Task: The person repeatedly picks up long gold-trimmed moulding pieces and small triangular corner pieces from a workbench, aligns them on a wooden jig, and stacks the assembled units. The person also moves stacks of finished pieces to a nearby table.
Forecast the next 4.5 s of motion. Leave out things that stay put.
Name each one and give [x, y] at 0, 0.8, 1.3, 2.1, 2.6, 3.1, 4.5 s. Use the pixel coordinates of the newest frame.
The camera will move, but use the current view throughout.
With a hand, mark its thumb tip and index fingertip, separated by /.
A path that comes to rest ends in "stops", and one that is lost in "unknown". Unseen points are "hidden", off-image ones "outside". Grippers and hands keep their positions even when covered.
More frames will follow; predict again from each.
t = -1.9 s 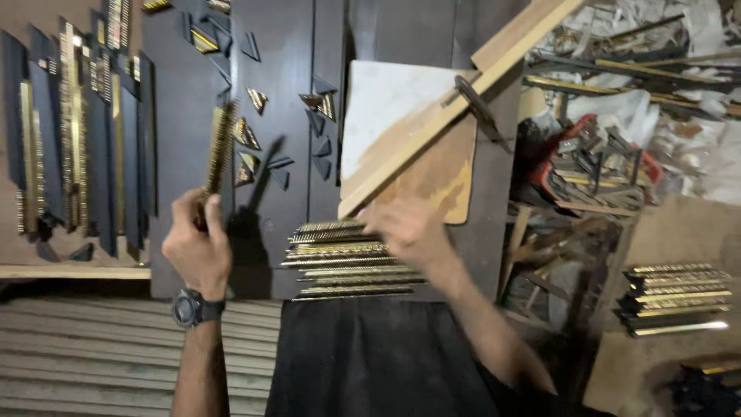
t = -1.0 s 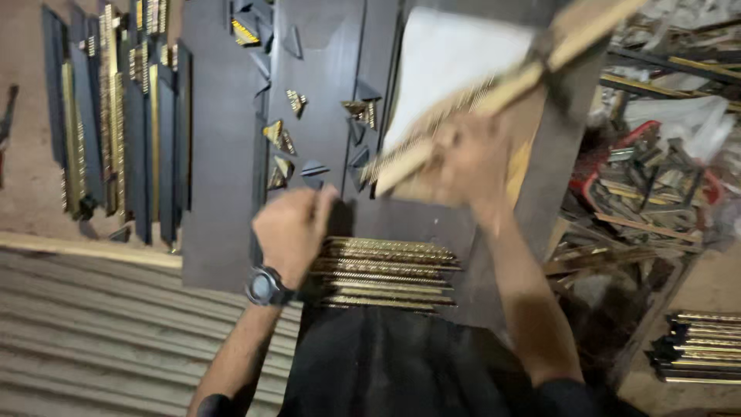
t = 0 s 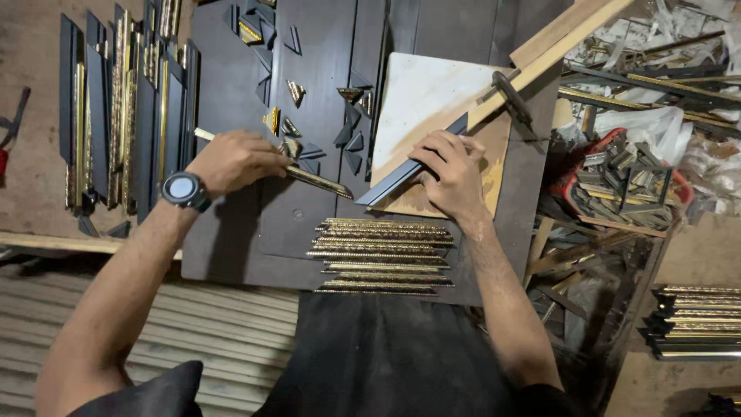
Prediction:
wooden mitre jig with clamp: [442, 139] [441, 138] [430, 138] [431, 156] [432, 145] [441, 153] [424, 142]
gold-trimmed moulding strip: [278, 166] [341, 178] [402, 150] [410, 161] [352, 239] [387, 247] hidden
gold-trimmed moulding strip: hidden hidden hidden hidden [203, 141] [399, 167] [349, 242]
bunch of black and gold moulding strips: [156, 127] [156, 127] [156, 127] [150, 122] [214, 133] stops
left hand: [276, 172]/[285, 164] [332, 192]/[311, 167] [357, 191]/[350, 190] [204, 150]/[159, 129] [216, 159]/[208, 154] [350, 199]/[344, 190] [247, 183]/[226, 171]
right hand: [420, 174]/[415, 156] [379, 240]/[376, 220] [398, 183]/[403, 156] [414, 189]/[399, 164] [394, 233]/[379, 226] [425, 145]/[425, 141] [380, 265]/[377, 247]

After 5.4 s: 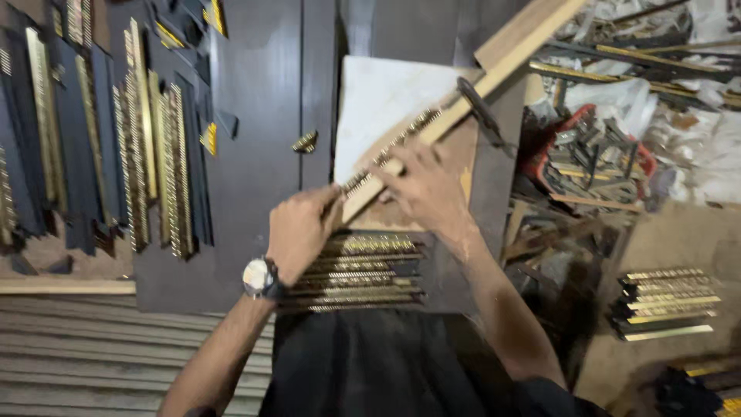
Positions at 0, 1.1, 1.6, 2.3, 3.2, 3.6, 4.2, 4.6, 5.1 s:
wooden mitre jig with clamp: [409, 145] [418, 148] [422, 156] [423, 159] [424, 156] [443, 132] [411, 144] [424, 140] [400, 149]
gold-trimmed moulding strip: hidden [282, 177] [394, 173] [395, 170] [353, 274] stops
gold-trimmed moulding strip: hidden hidden hidden hidden [384, 177] [407, 151] [369, 193] hidden hidden
gold-trimmed moulding strip: hidden hidden hidden hidden hidden hidden [196, 140] [332, 217] [379, 158]
bunch of black and gold moulding strips: [160, 162] [160, 162] [160, 162] [197, 162] [155, 149] stops
left hand: [341, 201]/[339, 197] [270, 196]/[228, 173] [333, 218]/[328, 210] [195, 177]/[169, 173] [336, 208]/[330, 199] [332, 186]/[318, 193] [176, 174]/[164, 176] [313, 220]/[308, 201] [333, 202]/[324, 203]
right hand: [381, 200]/[379, 165] [358, 236]/[357, 217] [394, 196]/[399, 166] [409, 188]/[397, 168] [385, 173]/[384, 164] [397, 168]/[397, 140] [397, 181]/[388, 168] [369, 206]/[362, 195] [382, 196]/[371, 169]

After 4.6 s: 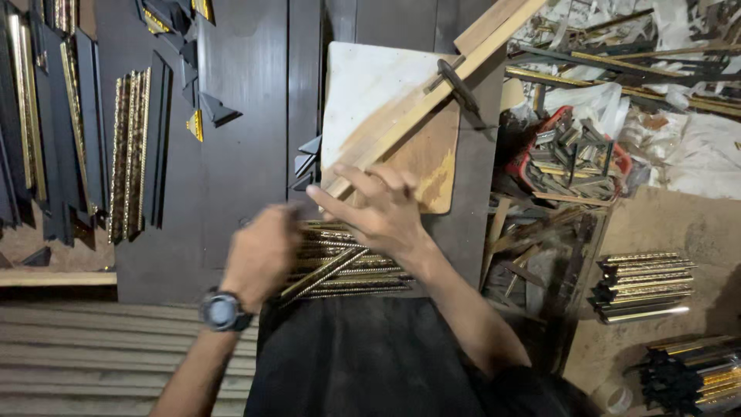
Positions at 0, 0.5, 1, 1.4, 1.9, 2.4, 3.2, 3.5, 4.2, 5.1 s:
wooden mitre jig with clamp: [390, 129] [368, 138] [386, 131] [383, 127] [372, 144] [400, 52] [424, 123] stops
gold-trimmed moulding strip: [303, 211] [347, 149] [366, 140] hidden hidden hidden hidden hidden hidden hidden
gold-trimmed moulding strip: hidden hidden hidden [176, 144] [342, 163] [371, 55] hidden hidden hidden hidden
bundle of cut gold moulding strips: [345, 262] [345, 262] [345, 262] [345, 262] [345, 262] [345, 262] [355, 267] [336, 263] [311, 262] [337, 241]
bunch of black and gold moulding strips: [139, 151] [139, 151] [139, 133] [156, 119] [156, 119] [156, 119] hidden hidden hidden hidden
left hand: [283, 216]/[277, 197] [303, 196]/[294, 198] [131, 163]/[108, 165] [177, 183]/[155, 174] [293, 195]/[287, 194] [187, 163]/[191, 196] [322, 303]/[336, 216] [310, 292]/[319, 229] [269, 303]/[310, 248] [327, 241]/[326, 191]
right hand: [340, 198]/[333, 186] [353, 188]/[340, 161] [370, 154]/[357, 133] [350, 215]/[343, 211] [344, 159]/[346, 143] [372, 92]/[355, 72] [425, 268]/[424, 266] [339, 306]/[354, 293] [270, 275]/[311, 259] [363, 294]/[358, 221]

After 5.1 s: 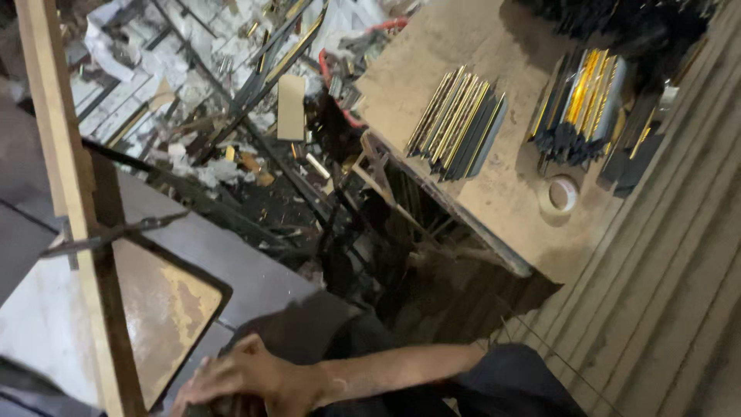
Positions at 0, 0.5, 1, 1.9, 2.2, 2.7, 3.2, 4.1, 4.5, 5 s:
wooden mitre jig with clamp: [98, 319] [98, 319] [98, 319] [98, 319] [98, 319] [98, 319] [98, 319] outside outside outside
bundle of cut gold moulding strips: [220, 405] [194, 364] [303, 252] [448, 157] [451, 154] [462, 141] [409, 119] stops
left hand: [253, 366]/[205, 345] [233, 346]/[185, 326] [326, 273]/[291, 248] [449, 166]/[403, 131] [454, 143]/[398, 124] [460, 131]/[411, 120] [426, 227]/[428, 222] outside outside outside
right hand: outside/[200, 389] [225, 397]/[211, 316] [328, 267]/[323, 236] [488, 185]/[512, 153] [498, 160]/[522, 140] [487, 144]/[522, 120] [496, 134]/[491, 120] outside outside outside

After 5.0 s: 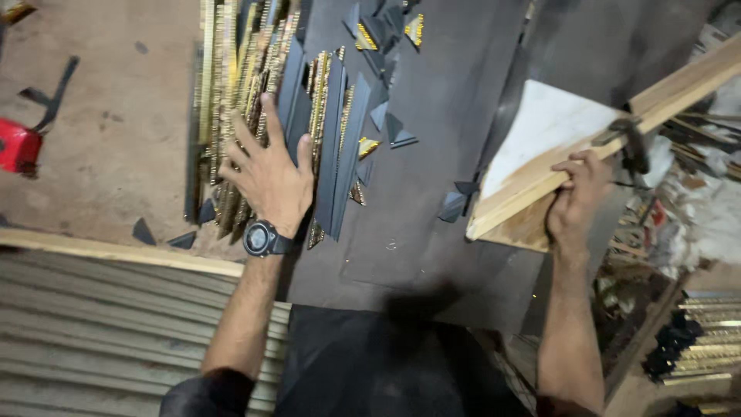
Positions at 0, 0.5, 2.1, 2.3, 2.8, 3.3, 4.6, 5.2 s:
wooden mitre jig with clamp: [548, 170] [546, 200] [533, 220] [531, 210] [554, 215] [539, 207] [547, 200] [598, 145]
pile of black and gold moulding strips: [249, 122] [285, 122] [295, 144] stops
gold-trimmed moulding strip: hidden hidden hidden [489, 163] [536, 233] [552, 216] [524, 327] [524, 327]
gold-trimmed moulding strip: hidden hidden hidden hidden hidden hidden [514, 214] [581, 151]
left hand: [303, 134]/[260, 95] [356, 149]/[318, 104] [363, 57]/[365, 66] [414, 137]/[411, 131] [478, 238]/[468, 231] [476, 248]/[466, 246] [469, 239]/[464, 226] [432, 223]/[416, 221]
right hand: [570, 182]/[558, 172] [556, 205]/[550, 192] [544, 218]/[538, 204] [541, 217]/[535, 201] [485, 258]/[491, 228] [510, 237]/[503, 220] [481, 248]/[489, 212] [559, 169]/[563, 148]

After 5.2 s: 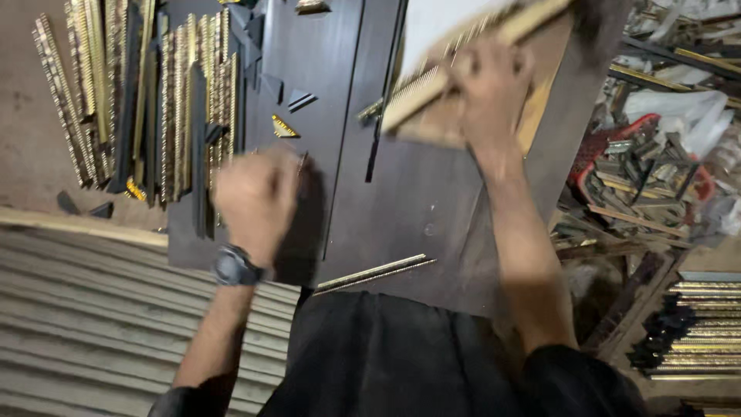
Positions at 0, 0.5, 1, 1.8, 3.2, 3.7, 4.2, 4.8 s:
wooden mitre jig with clamp: [475, 58] [443, 134] [440, 124] [447, 121] [444, 110] [445, 116] [432, 104] [441, 111]
gold-trimmed moulding strip: [434, 64] [401, 187] [373, 240] [383, 227] stops
gold-trimmed moulding strip: hidden [246, 93] [259, 95] [408, 141] [381, 251] stops
gold-trimmed moulding strip: hidden hidden hidden hidden [399, 137] [420, 126] [409, 114] [391, 239]
left hand: [293, 164]/[277, 163] [247, 141]/[231, 138] [258, 153]/[233, 141] [350, 181]/[346, 170] [354, 185]/[350, 166] [349, 160]/[339, 162] [226, 128]/[212, 119] [349, 174]/[345, 156]
right hand: [442, 95]/[434, 68] [428, 170]/[414, 158] [396, 214]/[397, 202] [405, 142]/[410, 128] [400, 147]/[390, 133] [418, 146]/[403, 120] [420, 147]/[409, 124] [385, 140]/[385, 131]

